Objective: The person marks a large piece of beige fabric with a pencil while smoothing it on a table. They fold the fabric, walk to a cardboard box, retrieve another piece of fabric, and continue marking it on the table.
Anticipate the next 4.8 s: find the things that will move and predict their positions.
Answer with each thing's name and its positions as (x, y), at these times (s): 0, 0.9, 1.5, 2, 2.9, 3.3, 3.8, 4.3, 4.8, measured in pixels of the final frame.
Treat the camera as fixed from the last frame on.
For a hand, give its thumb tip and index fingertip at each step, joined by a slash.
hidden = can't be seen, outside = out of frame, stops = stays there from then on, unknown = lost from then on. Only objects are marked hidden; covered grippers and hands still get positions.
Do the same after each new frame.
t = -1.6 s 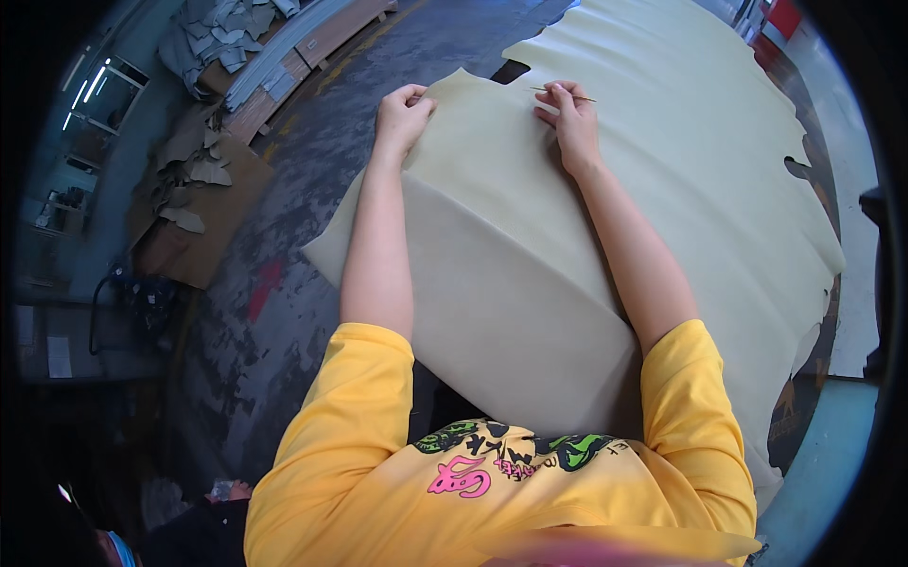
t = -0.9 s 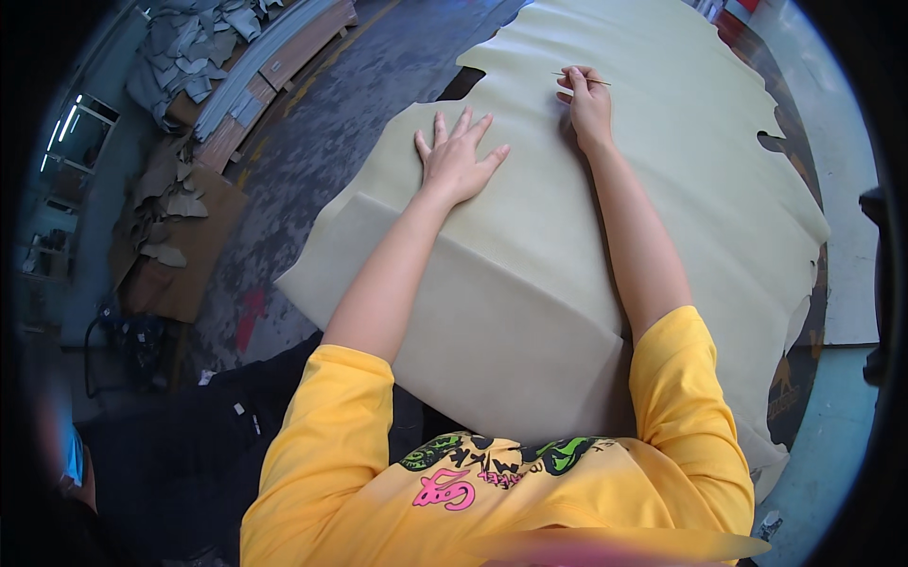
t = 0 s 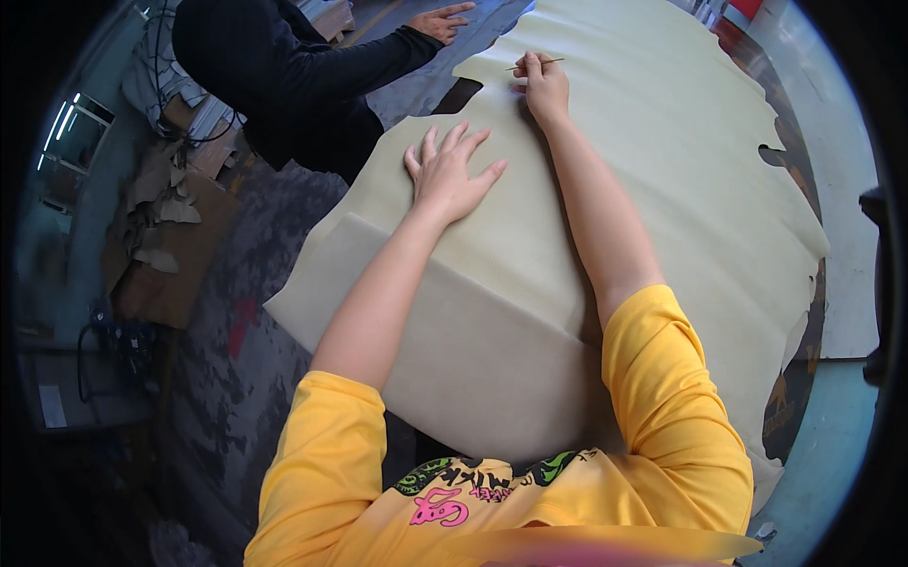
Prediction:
large beige leather-like sheet: (582, 198) (582, 198) (582, 198) (582, 198) (582, 198) (582, 198) (582, 198) (607, 214) (611, 213)
thin gold marking pencil: (535, 64) (799, 296) (730, 120) (788, 196) (772, 170) (779, 182) (829, 259) (809, 208) (846, 227)
left hand: (502, 169)/(482, 135) (475, 161)/(457, 129) (464, 163)/(452, 133) (463, 163)/(452, 133) (462, 164)/(451, 132) stops
right hand: (527, 52)/(516, 63) (797, 288)/(794, 282) (728, 117)/(720, 121) (784, 186)/(776, 192) (771, 162)/(761, 167) (779, 176)/(768, 177) (831, 253)/(826, 244) (800, 195)/(806, 187) (837, 221)/(851, 215)

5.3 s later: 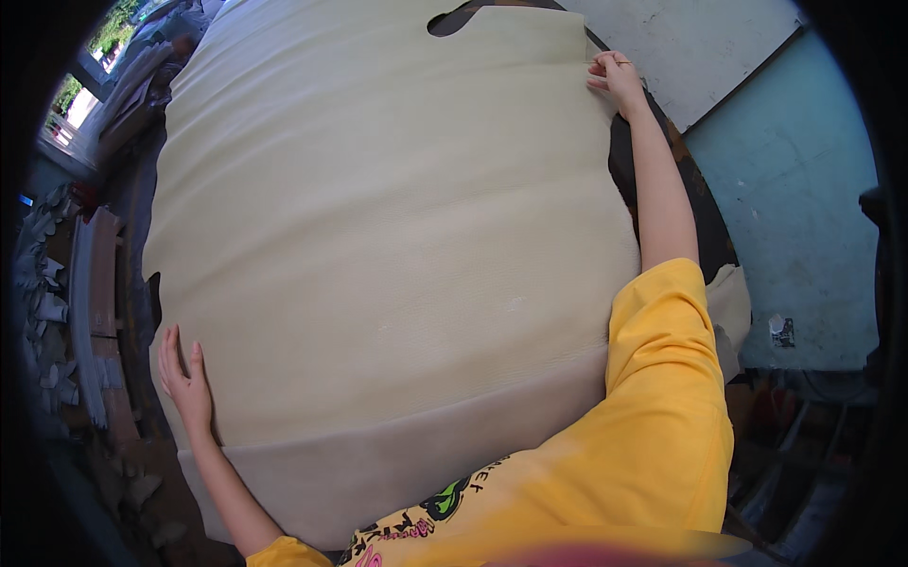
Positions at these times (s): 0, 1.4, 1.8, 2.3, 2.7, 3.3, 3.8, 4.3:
large beige leather-like sheet: (383, 213) (382, 221) (405, 228) (388, 254) (388, 254) (351, 225) (344, 162) (424, 326)
thin gold marking pencil: (614, 62) (621, 84) (669, 126) (688, 387) (675, 348) (650, 287) (624, 238) (683, 447)
right hand: (600, 55)/(592, 57) (606, 84)/(608, 93) (654, 117)/(642, 117) (678, 372)/(682, 349) (670, 397)/(683, 390) (728, 331)/(753, 310) (610, 266)/(593, 230) (668, 475)/(654, 456)

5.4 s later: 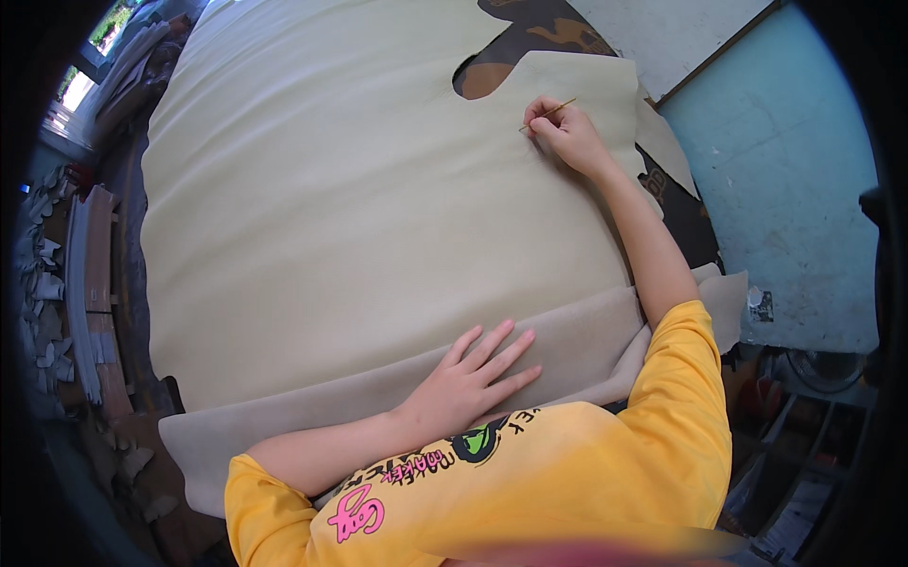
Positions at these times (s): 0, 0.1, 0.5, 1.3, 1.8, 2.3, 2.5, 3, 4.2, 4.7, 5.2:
large beige leather-like sheet: (383, 198) (383, 198) (383, 198) (383, 198) (383, 198) (383, 198) (383, 198) (383, 198) (385, 209) (382, 213) (339, 214)
thin gold marking pencil: (548, 113) (554, 106) (624, 89) (650, 130) (639, 128) (616, 84) (618, 110) (605, 108) (610, 99) (604, 91) (572, 111)
left hand: (507, 415)/(536, 368) (507, 417)/(537, 370) (505, 400)/(538, 368) (516, 417)/(534, 371) (516, 417)/(535, 368) (516, 417)/(537, 369) (515, 414)/(537, 368) (515, 416)/(536, 368) (501, 395)/(530, 369) (511, 410)/(528, 370) (514, 415)/(536, 368)
right hand: (536, 121)/(532, 125) (544, 116)/(541, 120) (614, 84)/(605, 87) (639, 128)/(630, 131) (630, 125)/(625, 132) (605, 80)/(593, 78) (608, 102)/(598, 103) (589, 109)/(584, 113) (577, 96)/(569, 76) (566, 83)/(562, 75) (560, 101)/(570, 77)

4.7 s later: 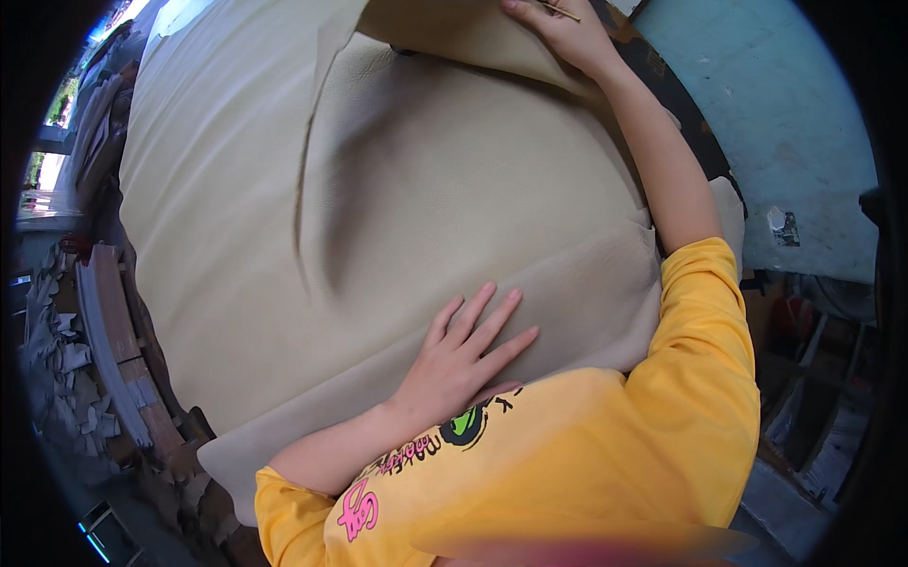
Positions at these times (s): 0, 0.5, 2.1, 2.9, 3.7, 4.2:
large beige leather-like sheet: (362, 191) (322, 203) stops
thin gold marking pencil: (558, 10) (531, 39) outside (361, 15) outside (276, 98)
left hand: (519, 379)/(531, 333) (523, 383)/(539, 330) (514, 342)/(530, 300) (525, 355)/(531, 307) (529, 355)/(531, 307) (535, 347)/(535, 303)
right hand: (511, 11)/(506, 4) (514, 32)/(519, 5) outside (342, 19)/(356, 33) outside/(382, 6) (256, 109)/(260, 114)

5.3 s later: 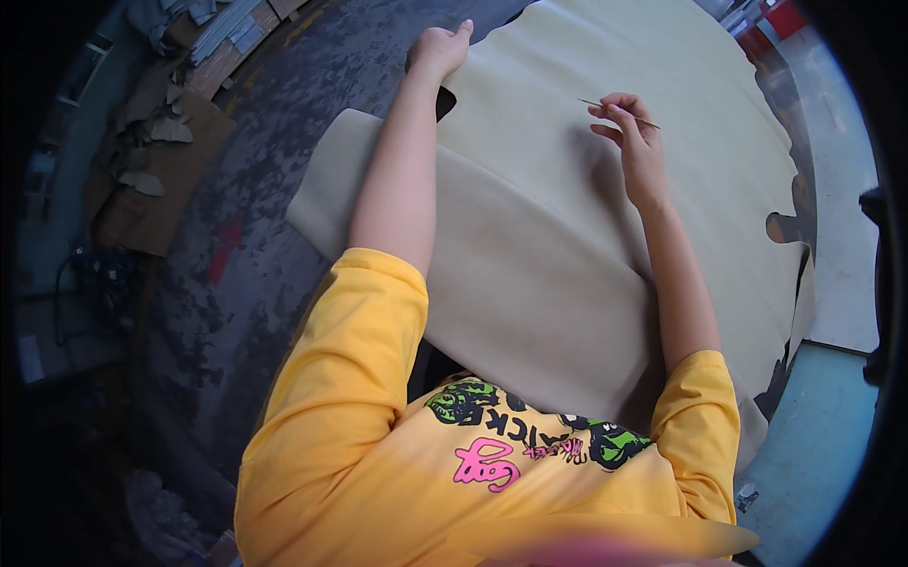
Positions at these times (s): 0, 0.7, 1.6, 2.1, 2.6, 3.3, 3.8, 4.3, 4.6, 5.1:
large beige leather-like sheet: (596, 184) (589, 180) (593, 160) (592, 161) (597, 184) (620, 207) (624, 210) (683, 173) (675, 129) (644, 184)
thin gold marking pencil: (620, 113) (528, 107) (685, 112) (722, 143) (736, 241) hidden hidden hidden hidden (739, 445)
left hand: (471, 25)/(459, 42) (468, 46)/(469, 47) (481, 31)/(492, 34) (479, 17)/(501, 36) (486, 10)/(487, 26) (568, 337)/(601, 298) (480, 354)/(541, 307) (657, 170)/(663, 140) (622, 250)/(663, 204) (601, 349)/(630, 336)
right hand: (614, 103)/(602, 102) (524, 104)/(510, 108) (685, 103)/(675, 94) (719, 134)/(713, 124) (733, 234)/(723, 224) (673, 458)/(675, 440) (692, 447)/(690, 433) (785, 439)/(790, 443) (726, 346)/(756, 326) (724, 442)/(732, 428)

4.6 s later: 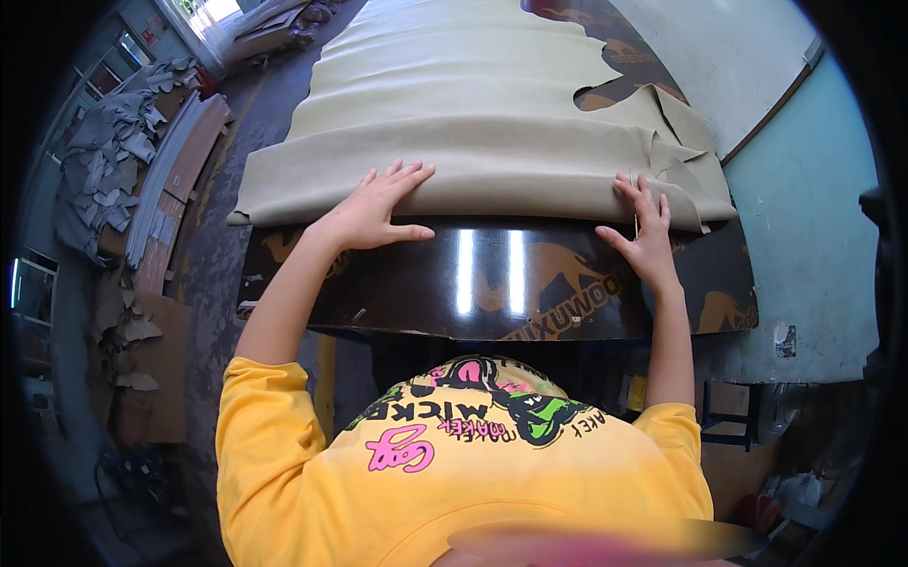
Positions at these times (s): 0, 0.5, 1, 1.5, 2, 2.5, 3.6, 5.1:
large beige leather-like sheet: (475, 106) (470, 170) (463, 228) (452, 224) (445, 210) (441, 207) (458, 220) (454, 216)
thin gold marking pencil: hidden (695, 298) (682, 238) (433, 130) (436, 98) (422, 87) (407, 98) (520, 101)
left hand: (420, 229)/(429, 173) (426, 307)/(445, 283) (534, 353)/(561, 309) (294, 144)/(292, 150) (279, 137)/(311, 140) (292, 140)/(311, 136) (301, 147)/(307, 140) (301, 142)/(309, 140)
right hand: (603, 228)/(618, 186) (673, 308)/(673, 290) (668, 265)/(654, 226) (424, 126)/(407, 129) (430, 95)/(422, 96) (416, 84)/(407, 87) (404, 93)/(393, 98) (512, 97)/(503, 98)

